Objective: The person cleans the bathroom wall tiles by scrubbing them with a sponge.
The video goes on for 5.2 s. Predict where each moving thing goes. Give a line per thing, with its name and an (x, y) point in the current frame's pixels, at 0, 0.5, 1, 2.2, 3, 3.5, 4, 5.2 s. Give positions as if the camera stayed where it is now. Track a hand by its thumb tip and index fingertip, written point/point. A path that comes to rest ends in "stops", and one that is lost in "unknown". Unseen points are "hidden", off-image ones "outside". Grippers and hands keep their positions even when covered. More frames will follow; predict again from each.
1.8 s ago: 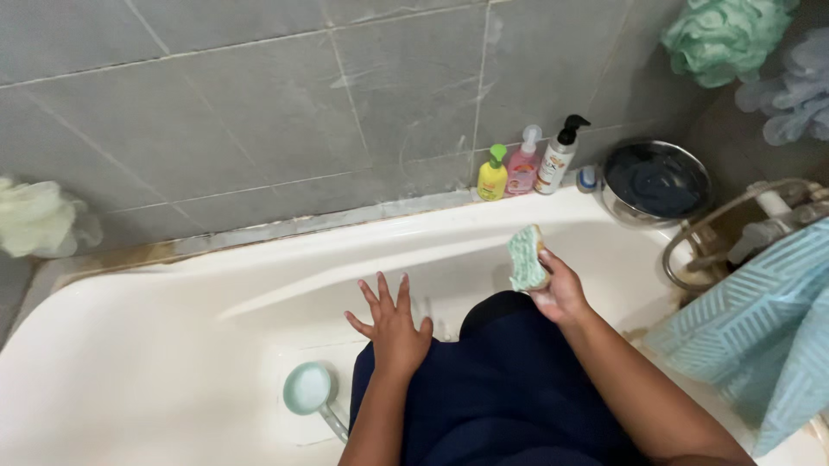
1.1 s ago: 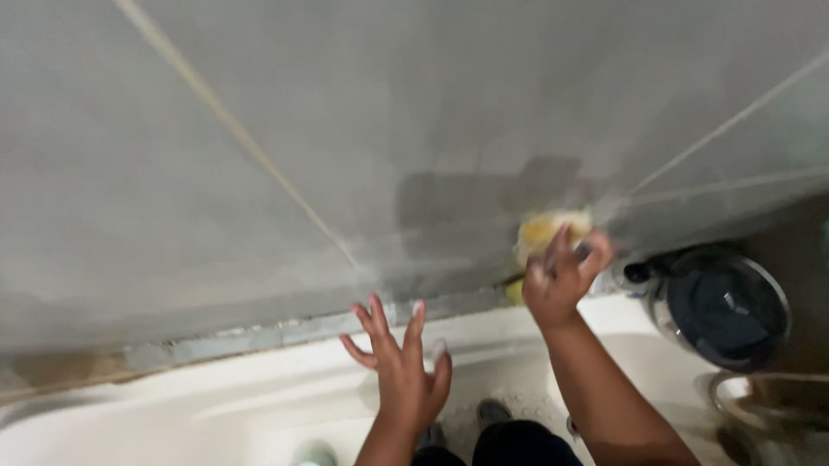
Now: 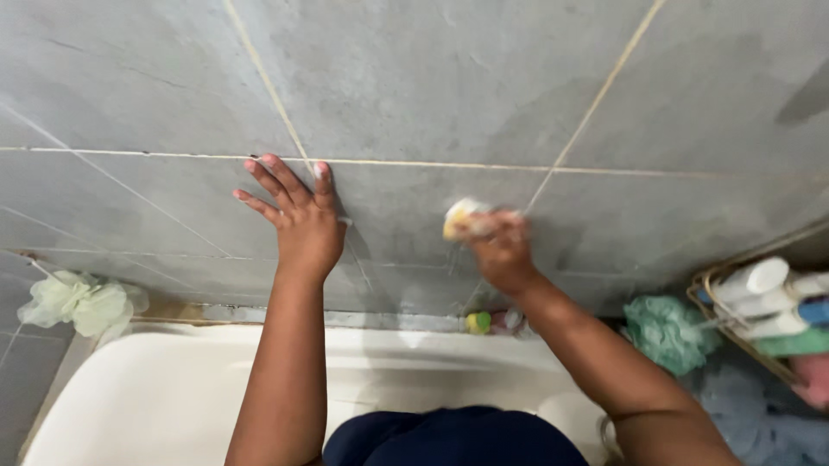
yellow and green sponge: (468, 220) (500, 176) (532, 183) (500, 219) (422, 242) (450, 258) (473, 272) (364, 200)
left hand: (331, 202)/(319, 161) (347, 227)/(332, 168) (321, 208)/(351, 182) (311, 203)/(348, 187) (313, 202)/(347, 192) (304, 199)/(342, 191) (307, 200)/(342, 194) (384, 216)/(368, 181)
right hand: (469, 237)/(458, 228) (507, 203)/(493, 180) (502, 205)/(527, 172) (481, 230)/(490, 218) (417, 256)/(420, 247) (440, 263)/(457, 254) (460, 274)/(488, 268) (483, 251)/(487, 217)

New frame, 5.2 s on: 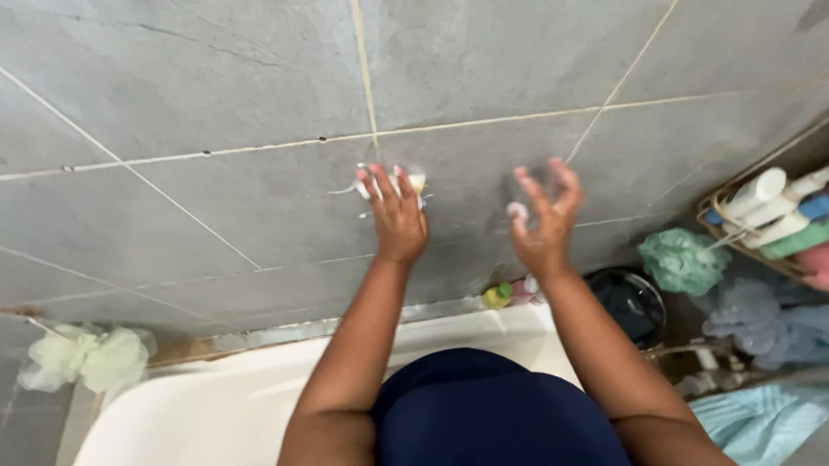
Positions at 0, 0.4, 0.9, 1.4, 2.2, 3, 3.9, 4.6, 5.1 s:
yellow and green sponge: (394, 185) (416, 124) (429, 134) (462, 144) (535, 168) (572, 113) (513, 176) (431, 221) (408, 226)
left hand: (414, 197)/(398, 165) (430, 154)/(440, 126) (440, 159)/(446, 136) (470, 163)/(491, 150) (531, 188)/(559, 175) (565, 145)/(588, 127) (516, 202)/(531, 189) (435, 227)/(444, 219) (421, 235)/(426, 228)
right hand: (517, 208)/(519, 175) (546, 217)/(573, 154) (560, 219)/(569, 157) (562, 226)/(565, 168) (573, 228)/(583, 177) (555, 294)/(560, 248) (547, 333)/(534, 293) (535, 317)/(520, 283) (527, 311)/(513, 277)

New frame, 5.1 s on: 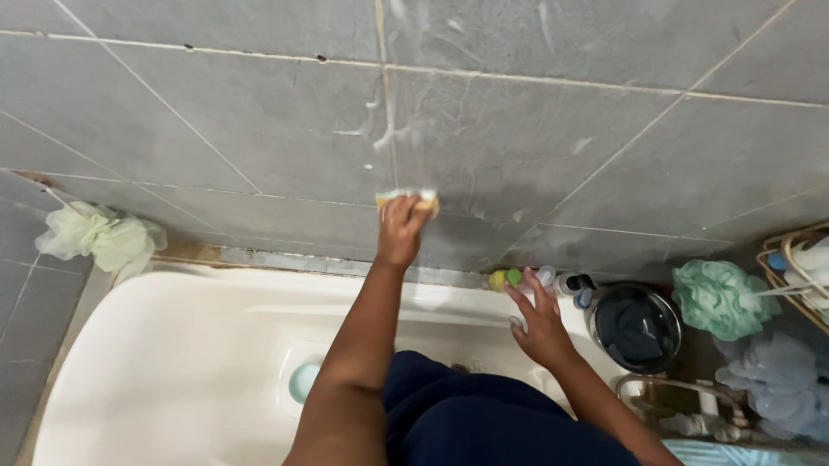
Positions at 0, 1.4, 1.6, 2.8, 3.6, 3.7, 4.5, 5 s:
yellow and green sponge: (409, 202) (397, 54) (469, 125) (603, 79) (586, 120) (595, 118) (506, 213) (492, 206)
left hand: (421, 215)/(429, 208) (394, 91)/(413, 72) (476, 150)/(490, 137) (593, 118)/(624, 105) (587, 156)/(602, 146) (587, 155)/(607, 147) (511, 230)/(523, 224) (494, 225)/(506, 219)
right hand: (513, 323)/(507, 284) (591, 219)/(668, 156) (594, 223)/(667, 157) (603, 228)/(653, 159) (602, 228)/(646, 158) (607, 229)/(647, 158) (613, 237)/(633, 158) (608, 234)/(631, 159)

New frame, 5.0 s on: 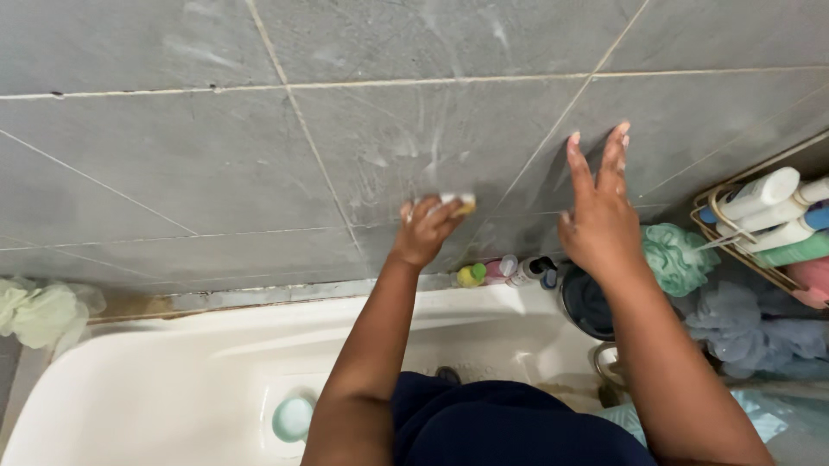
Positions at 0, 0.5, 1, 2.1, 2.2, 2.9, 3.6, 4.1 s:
yellow and green sponge: (448, 205) (421, 214) (394, 210) (363, 140) (349, 92) (464, 162) (524, 127) (546, 114)
left hand: (454, 224)/(465, 215) (421, 222)/(433, 219) (390, 224)/(394, 216) (364, 173)/(363, 154) (353, 145)/(353, 118) (452, 171)/(464, 159) (512, 158)/(534, 143) (532, 144)/(556, 133)

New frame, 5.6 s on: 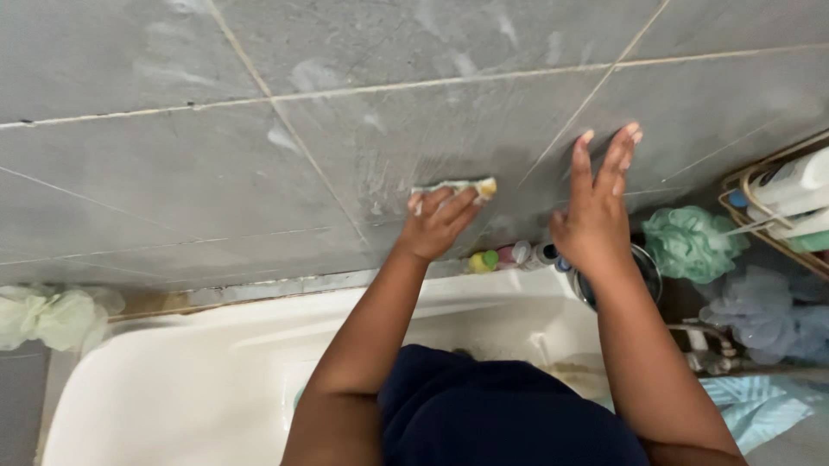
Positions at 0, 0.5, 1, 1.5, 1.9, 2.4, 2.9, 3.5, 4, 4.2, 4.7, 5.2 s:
yellow and green sponge: (461, 190) (442, 189) (391, 167) (359, 144) (334, 144) (306, 110) (256, 63) (439, 103) (518, 148) (480, 70) (515, 76) (566, 102)
left hand: (459, 219)/(475, 209) (438, 215)/(453, 209) (385, 197)/(400, 194) (364, 180)/(372, 177) (338, 177)/(351, 171) (324, 147)/(320, 146) (285, 118)/(302, 107) (427, 139)/(444, 122) (498, 164)/(516, 145) (469, 123)/(496, 115) (507, 119)/(527, 115) (542, 131)/(559, 124)
right hand: (558, 216)/(582, 136) (553, 222)/(586, 145) (480, 272)/(495, 211) (439, 287)/(443, 227) (431, 288)/(430, 231) (443, 288)/(442, 231) (473, 281)/(469, 223) (511, 279)/(514, 220) (528, 283)/(534, 223) (532, 283)/(537, 225) stops

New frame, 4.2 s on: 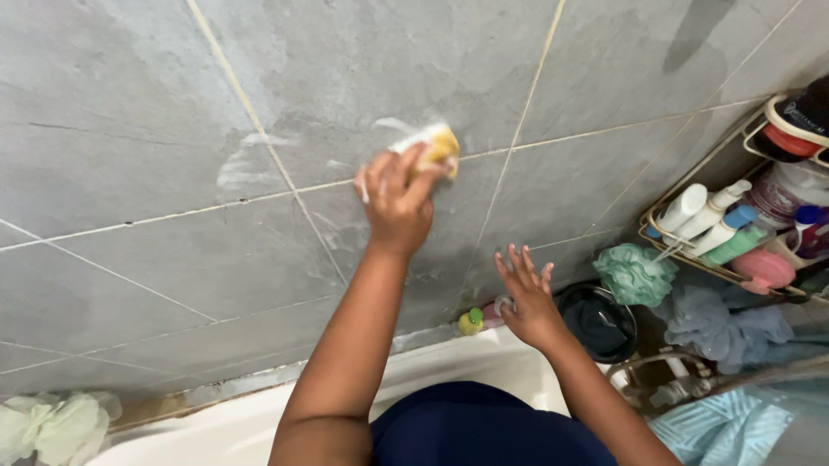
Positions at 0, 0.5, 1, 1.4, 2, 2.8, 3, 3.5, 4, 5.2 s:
yellow and green sponge: (429, 149) (452, 150) (491, 163) (498, 164) (468, 219) (475, 208) (422, 259) (386, 264) (375, 261) (361, 276)
left hand: (427, 183)/(445, 176) (452, 177)/(465, 173) (480, 184)/(490, 177) (496, 191)/(501, 182) (472, 231)/(476, 220) (469, 234)/(474, 228) (426, 271)/(441, 254) (381, 275)/(396, 265) (370, 274)/(383, 265) (363, 291)/(372, 284)
right hand: (502, 307)/(496, 257) (502, 307)/(498, 258) (507, 308)/(501, 260) (511, 308)/(504, 260) (520, 308)/(516, 260) (503, 304)/(498, 257) (495, 306)/(488, 258) (465, 304)/(452, 257) (453, 308)/(435, 262) (462, 304)/(445, 258)

